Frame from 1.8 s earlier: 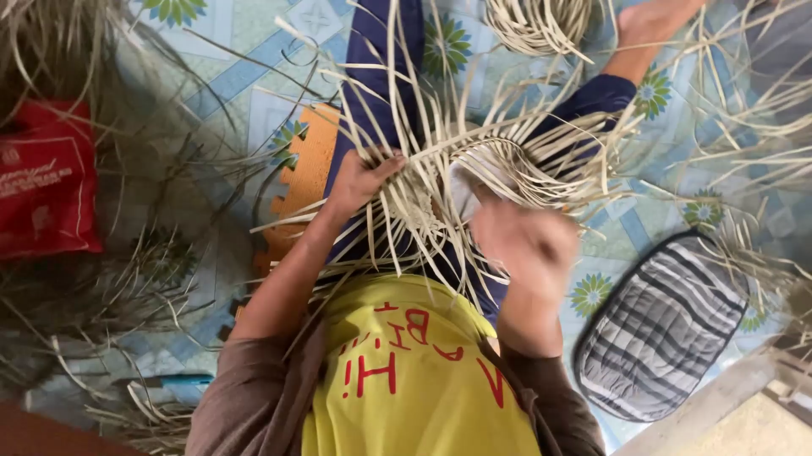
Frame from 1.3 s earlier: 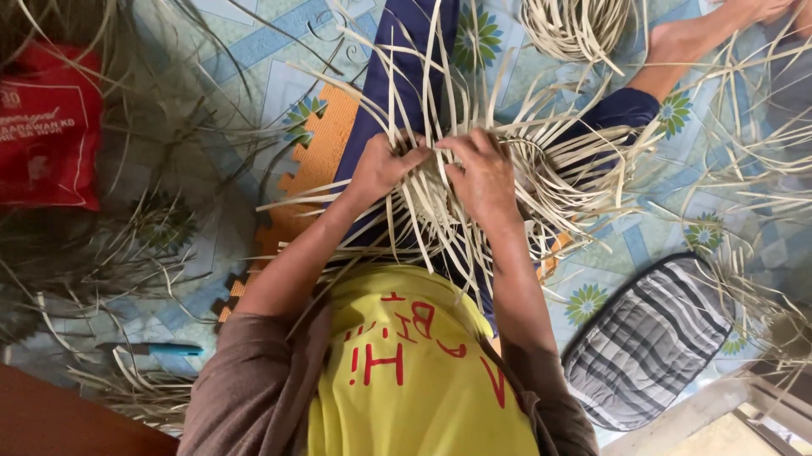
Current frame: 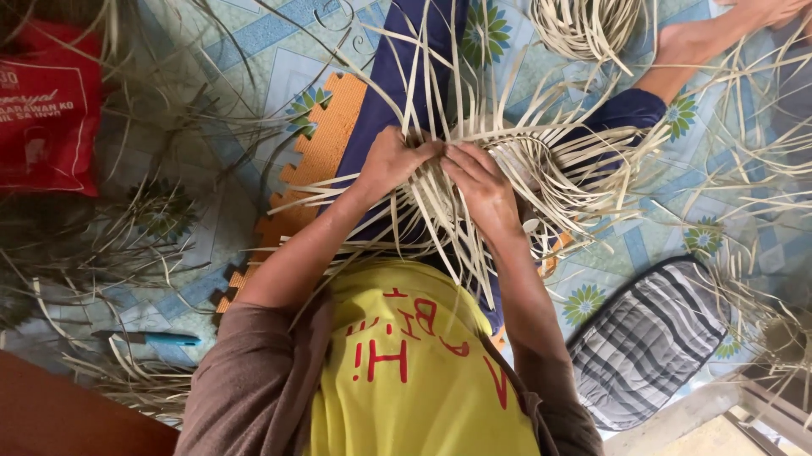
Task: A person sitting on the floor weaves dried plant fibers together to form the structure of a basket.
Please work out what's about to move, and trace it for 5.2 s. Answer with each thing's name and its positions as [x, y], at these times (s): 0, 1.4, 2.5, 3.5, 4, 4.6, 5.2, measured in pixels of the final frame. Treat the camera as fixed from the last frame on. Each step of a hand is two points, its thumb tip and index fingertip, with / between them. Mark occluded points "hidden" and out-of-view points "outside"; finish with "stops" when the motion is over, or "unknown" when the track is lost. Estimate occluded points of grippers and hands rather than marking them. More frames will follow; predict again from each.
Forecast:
partly woven dried-fiber basket: [485, 180] [483, 180] [476, 179] [429, 159] [437, 153] [495, 166] [496, 169]
left hand: [440, 141]/[426, 163] [446, 147]/[409, 171] [432, 156]/[416, 150] [391, 118]/[371, 134] [380, 83]/[365, 91] [525, 292]/[534, 282] [529, 288]/[522, 282]
right hand: [448, 169]/[443, 163] [440, 185]/[439, 211] [444, 188]/[439, 190] [485, 279]/[478, 287] [497, 280]/[488, 284] [533, 299]/[533, 302] [528, 295]/[525, 301]

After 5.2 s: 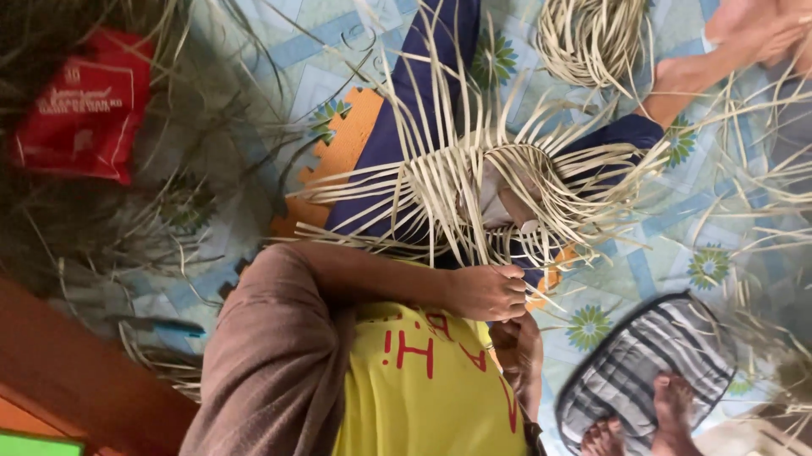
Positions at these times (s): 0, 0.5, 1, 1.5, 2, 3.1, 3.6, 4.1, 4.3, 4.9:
partly woven dried-fiber basket: [488, 187] [488, 187] [488, 187] [488, 187] [482, 203] [482, 196] [485, 195] [484, 196] [478, 191] [484, 194]
left hand: [514, 312]/[507, 305] [521, 319]/[518, 310] [491, 228]/[500, 231] [384, 177]/[385, 179] [294, 179]/[296, 178] [403, 174]/[402, 175] [394, 174]/[397, 178] [398, 176]/[399, 180] [398, 172]/[401, 177] [397, 173]/[401, 172]
right hand: [514, 321]/[511, 327] [562, 301]/[552, 295] [509, 234]/[514, 237] [411, 189]/[417, 192] [431, 174]/[436, 175] [428, 168]/[435, 167] [686, 75]/[684, 90] [684, 67]/[711, 59] [511, 133]/[516, 133] [419, 177]/[415, 173]

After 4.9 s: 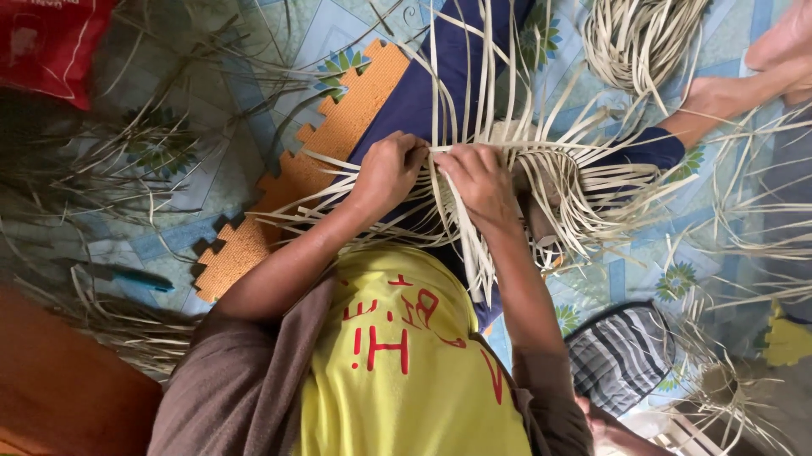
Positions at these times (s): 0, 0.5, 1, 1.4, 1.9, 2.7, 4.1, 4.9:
left hand: [421, 150]/[422, 149] [423, 154]/[425, 152] [423, 151]/[431, 150] [429, 143]/[428, 159] [431, 148]/[426, 160] [440, 144]/[430, 163] [451, 147]/[428, 166] [444, 147]/[431, 156]
right hand: [443, 159]/[440, 155] [434, 160]/[431, 157] [435, 135]/[445, 125] [444, 159]/[437, 156] [444, 142]/[438, 145] [452, 158]/[446, 152] [464, 236]/[458, 247] [579, 446]/[586, 441]

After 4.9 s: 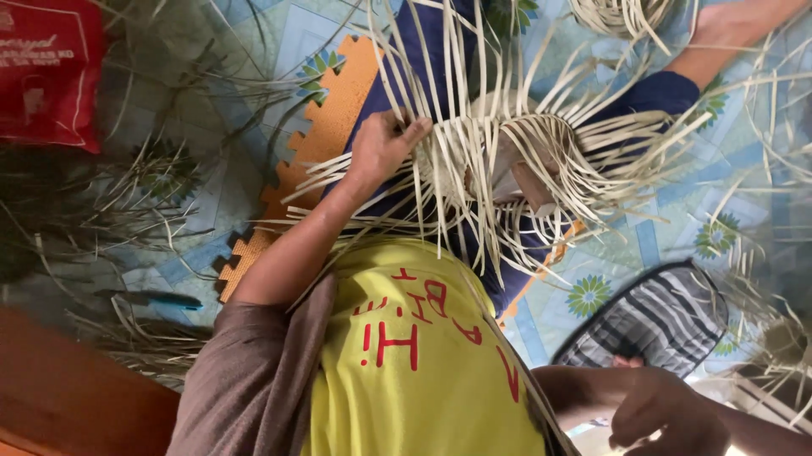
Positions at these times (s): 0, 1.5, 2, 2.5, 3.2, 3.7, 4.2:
partly woven dried-fiber basket: [488, 158] [478, 162] [484, 158] [467, 151] [456, 151] [476, 162] [487, 148]
left hand: [428, 126]/[420, 137] [411, 124]/[407, 128] [429, 127]/[419, 132] [406, 117]/[399, 118] [384, 121]/[378, 111] [460, 237]/[478, 225] [491, 252]/[481, 248]
right hand: [615, 414]/[624, 408] [438, 161]/[437, 159] [424, 160]/[425, 175] [459, 221]/[448, 224] [495, 263]/[485, 267] [485, 266]/[486, 269] [492, 258]/[492, 255]

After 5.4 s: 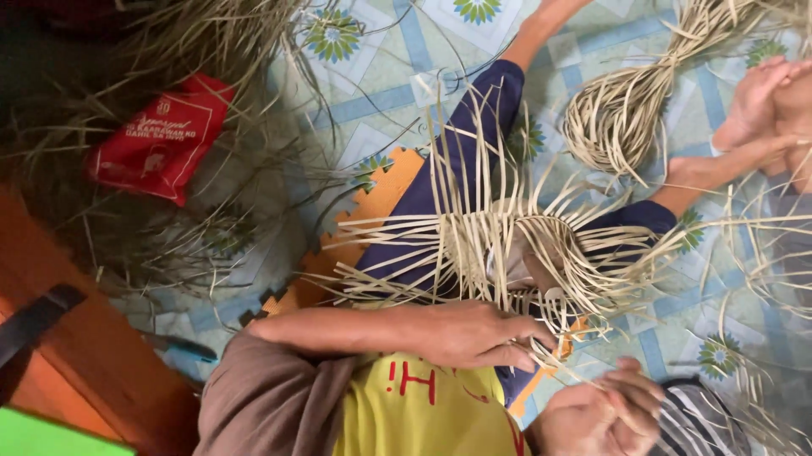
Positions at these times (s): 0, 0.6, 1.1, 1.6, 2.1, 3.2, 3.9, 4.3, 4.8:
left hand: [525, 363]/[540, 347] [352, 140]/[364, 137] [406, 211]/[393, 191] [462, 246]/[452, 235] [487, 221]/[466, 225] [512, 238]/[483, 229] [514, 236]/[485, 211] [506, 236]/[490, 222] [462, 162]/[464, 149]
right hand: [614, 386]/[611, 396] [496, 322]/[500, 314] [515, 305]/[513, 301] [449, 280]/[484, 257] [449, 276]/[459, 262] [499, 236]/[511, 230] [409, 244]/[407, 242] [397, 241]/[398, 243] [396, 249]/[391, 239]

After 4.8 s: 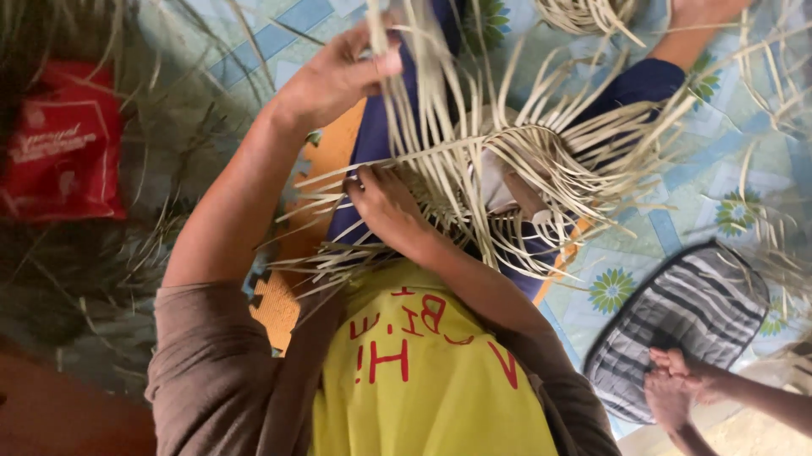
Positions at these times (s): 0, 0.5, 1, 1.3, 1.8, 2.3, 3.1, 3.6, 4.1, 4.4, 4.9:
partly woven dried-fiber basket: [485, 175] [477, 176] stops
left hand: [399, 71]/[404, 48] [399, 162]/[398, 154] [396, 158]/[396, 155] [396, 153]/[398, 151] [392, 152]/[396, 151] [399, 154]/[403, 153] [400, 154]/[405, 150] [406, 150]/[405, 156] [405, 146]/[404, 156] [408, 147]/[404, 157] [410, 148]/[408, 150]
right hand: [360, 191]/[352, 181] [349, 180]/[355, 183] [369, 210]/[366, 208] [425, 158]/[420, 150] [398, 146]/[412, 141] [407, 165]/[403, 163] [406, 146]/[412, 145] [423, 155]/[413, 151] [409, 137]/[412, 141] [408, 145]/[420, 150] [402, 134]/[420, 127]

